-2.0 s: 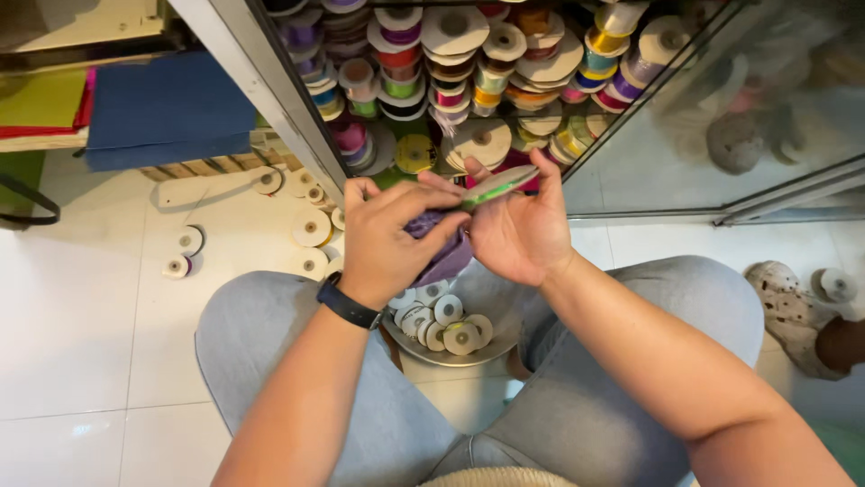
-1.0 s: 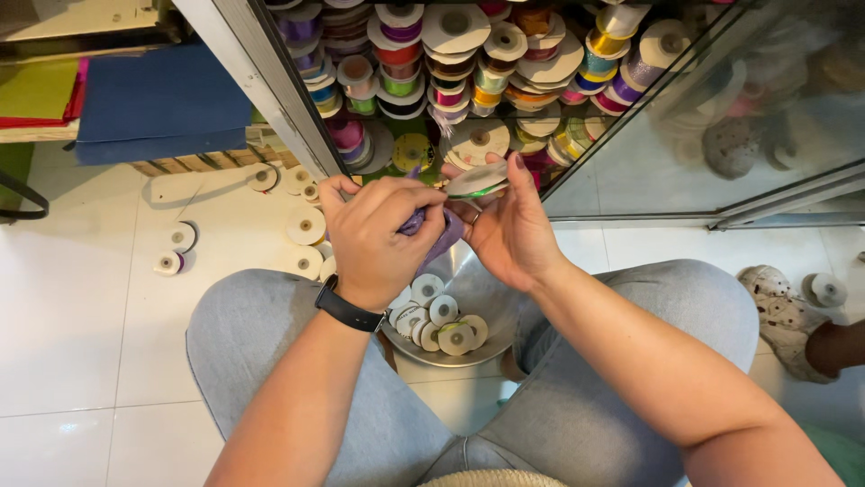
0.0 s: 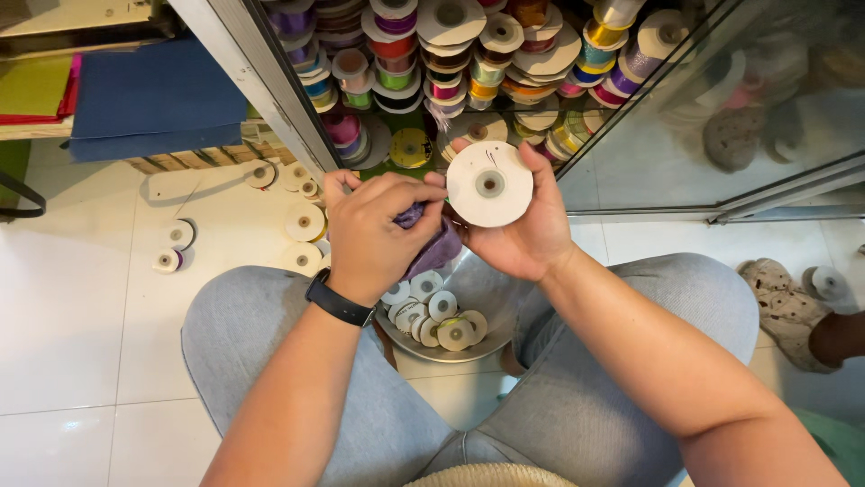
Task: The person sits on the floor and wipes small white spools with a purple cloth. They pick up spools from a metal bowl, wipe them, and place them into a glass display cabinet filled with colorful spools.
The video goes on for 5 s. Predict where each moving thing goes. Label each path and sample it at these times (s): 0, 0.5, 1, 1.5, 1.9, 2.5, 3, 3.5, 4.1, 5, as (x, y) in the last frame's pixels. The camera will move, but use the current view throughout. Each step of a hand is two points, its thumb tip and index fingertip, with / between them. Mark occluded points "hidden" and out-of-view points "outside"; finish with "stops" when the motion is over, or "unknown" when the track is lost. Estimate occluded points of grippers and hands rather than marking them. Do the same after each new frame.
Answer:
purple cloth: (431, 241) (425, 245) (407, 258) (417, 236) (421, 250) (411, 261) (410, 258) (415, 242) (412, 223) (411, 231)
white spool with green ribbon: (489, 184) (484, 205) (467, 224) (461, 197) (460, 196) (457, 191) (461, 188) (455, 195) (451, 191) (460, 198)
left hand: (438, 202)/(446, 208) (433, 210)/(424, 198) (420, 227)/(405, 188) (439, 212)/(434, 215) (442, 223)/(435, 193) (433, 236)/(431, 204) (433, 228)/(440, 213) (451, 229)/(457, 183) (457, 239)/(466, 193) (467, 254)/(452, 205)
right hand: (526, 153)/(458, 148) (511, 176)/(446, 173) (458, 274)/(439, 198) (440, 236)/(454, 183) (443, 229)/(470, 178) (432, 231)/(481, 202) (444, 217)/(490, 184) (443, 229)/(492, 185) (436, 231)/(483, 185) (442, 241)/(470, 175)

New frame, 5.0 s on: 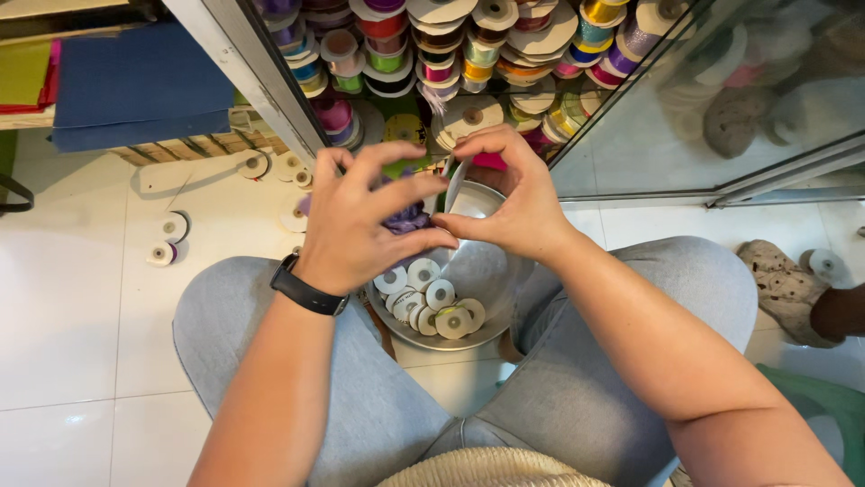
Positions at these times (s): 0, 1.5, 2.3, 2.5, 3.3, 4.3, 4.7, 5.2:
purple cloth: (404, 216) (383, 250) (386, 232) (374, 234) (392, 181) (389, 183) (432, 202) (431, 203)
white spool with green ribbon: (454, 183) (468, 130) (475, 119) stops
small white spool: hidden hidden (418, 263) (419, 254) (421, 177) (451, 148) (450, 151) (449, 157)
left hand: (462, 240)/(445, 189) (385, 236)/(394, 227) (389, 226)/(395, 216) (378, 220)/(384, 206) (404, 177)/(404, 156) (391, 171)/(388, 152) (442, 195)/(443, 173) (446, 222)/(461, 207)
right hand: (436, 228)/(464, 159) (490, 111)/(514, 130) (410, 303)/(391, 292) (389, 267)/(379, 261) (419, 156)/(396, 125) (458, 142)/(433, 107) (471, 143)/(398, 131) (456, 143)/(415, 112)

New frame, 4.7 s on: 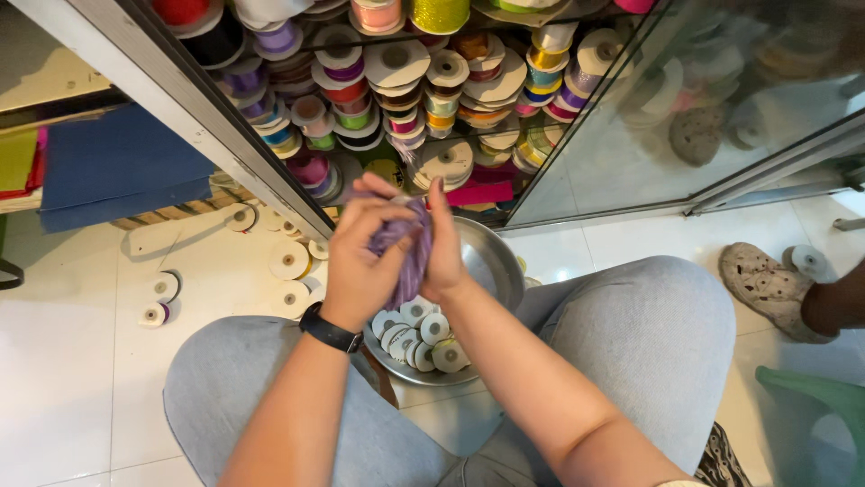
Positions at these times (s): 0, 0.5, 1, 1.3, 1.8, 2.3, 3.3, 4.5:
purple cloth: (407, 248) (406, 248) (404, 246) (373, 231) (392, 288) (394, 291) (356, 266) (382, 242)
small white spool: (411, 207) (413, 212) (412, 217) (394, 253) (441, 201) (446, 161) stops
left hand: (416, 239)/(414, 219) (422, 265)/(435, 250) (415, 258)/(431, 246) (379, 240)/(383, 225) (403, 282)/(405, 271) (403, 281)/(407, 270) (376, 265)/(360, 229) (383, 239)/(388, 225)
right hand: (439, 188)/(370, 182) (424, 190)/(384, 163) (425, 192)/(381, 173) (395, 214)/(356, 205) (453, 203)/(453, 187) (450, 157)/(474, 152) (437, 337)/(436, 337) (412, 192)/(382, 166)

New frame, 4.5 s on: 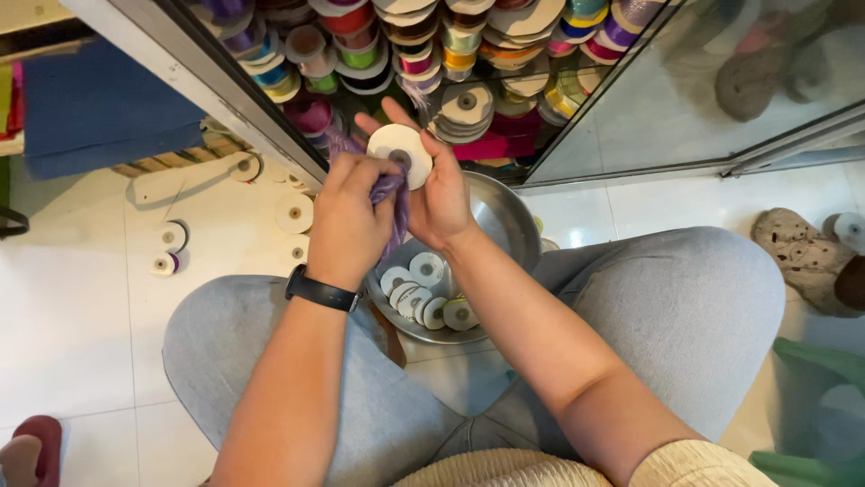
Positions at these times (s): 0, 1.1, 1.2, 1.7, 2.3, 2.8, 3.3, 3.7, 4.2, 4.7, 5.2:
purple cloth: (391, 196) (358, 207) (367, 208) (396, 223) (411, 230) (392, 206) (397, 210) (373, 208) (395, 211) (412, 246) (408, 262)
small white spool: (400, 156) (399, 170) (397, 174) (400, 167) (401, 168) (406, 184) (393, 173) (396, 172) (402, 170) (416, 178) (406, 152)
left hand: (392, 193)/(397, 178) (358, 163)/(352, 153) (374, 166)/(366, 156) (400, 206)/(400, 184) (418, 224)/(423, 202) (395, 194)/(393, 173) (404, 201)/(409, 180) (369, 200)/(377, 176) (398, 207)/(404, 190) (413, 234)/(419, 224) (416, 251)/(417, 239)
right hand: (425, 140)/(392, 109) (408, 143)/(397, 134) (406, 147)/(397, 142) (416, 136)/(368, 114) (435, 122)/(370, 111) (396, 152)/(356, 129) (397, 152)/(357, 130) (417, 139)/(369, 116) (422, 140)/(374, 114) (432, 165)/(406, 143) (422, 154)/(434, 145)

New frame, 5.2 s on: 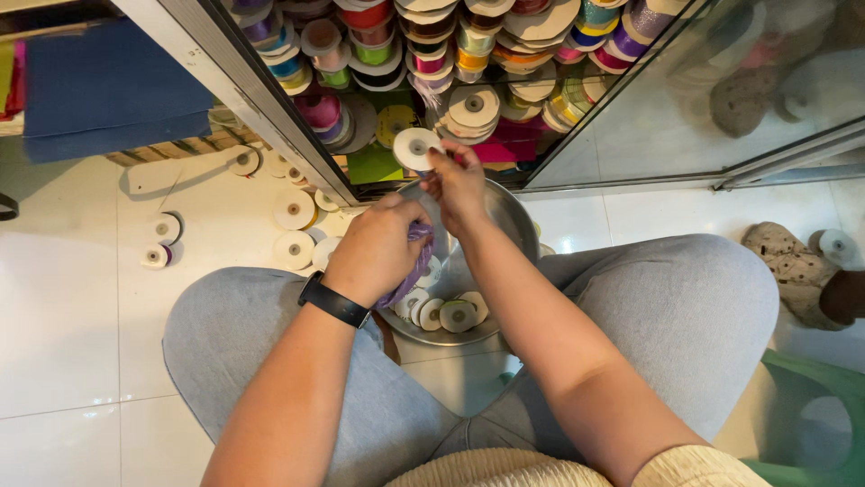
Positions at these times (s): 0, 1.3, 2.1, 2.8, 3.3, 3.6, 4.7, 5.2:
purple cloth: (415, 257) (384, 250) (393, 188) (400, 191) (397, 198) (383, 213) (374, 207) (370, 213)
small white spool: (418, 147) (393, 121) stops
small white spool: (430, 272) hidden (418, 151) (414, 160) (400, 162) (409, 147) (398, 162) (390, 175)
left hand: (424, 247)/(425, 235) (390, 237)/(389, 227) (402, 180)/(384, 148) (412, 198)/(416, 178) (413, 208)/(416, 189) (388, 198)/(391, 174) (369, 180)/(370, 159) (373, 183)/(371, 164)
right hand: (430, 152)/(442, 144) (415, 293)/(413, 277) (436, 176)/(400, 142) (448, 127)/(394, 128) (431, 151)/(381, 156) (453, 126)/(410, 117) (434, 126)/(382, 139) (412, 144)/(367, 153)

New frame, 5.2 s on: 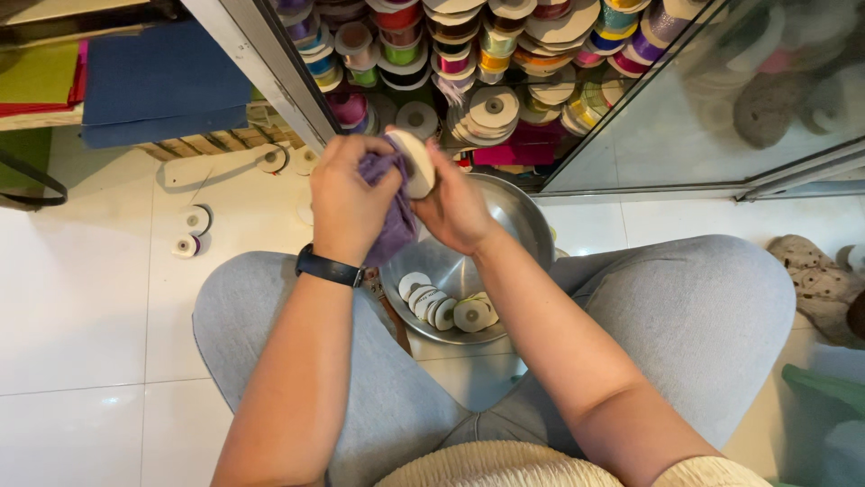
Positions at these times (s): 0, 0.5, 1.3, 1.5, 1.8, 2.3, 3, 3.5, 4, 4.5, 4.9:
purple cloth: (389, 206) (416, 274) (406, 276) (399, 271) (392, 268) (396, 268) (390, 265) (391, 266) (391, 266) (389, 262) (405, 173)
small white spool: (495, 106) (495, 106) (495, 106) (495, 106) (495, 106) (492, 104) (474, 111) (472, 111) (475, 109) (482, 107) hidden
small white spool: (411, 164) (419, 185) (410, 128) (402, 123) (403, 121) (403, 121) (403, 121) (403, 121) (403, 121) (403, 121) hidden
left hand: (393, 178)/(392, 160) (436, 250)/(433, 234) (417, 247)/(420, 235) (409, 239)/(413, 227) (401, 237)/(404, 223) (398, 239)/(412, 224) (404, 233)/(403, 221) (405, 234)/(404, 221) (405, 236)/(404, 223) (392, 233)/(404, 222) (432, 209)/(387, 125)
right hand: (431, 141)/(389, 149) (430, 174)/(413, 185) (409, 136)/(436, 134) (407, 125)/(427, 134) (480, 144)/(489, 159) (500, 113)/(516, 117) (497, 139)/(496, 157) (478, 133)/(482, 149) (471, 129)/(476, 152) (490, 124)/(479, 147) (404, 180)/(398, 154)

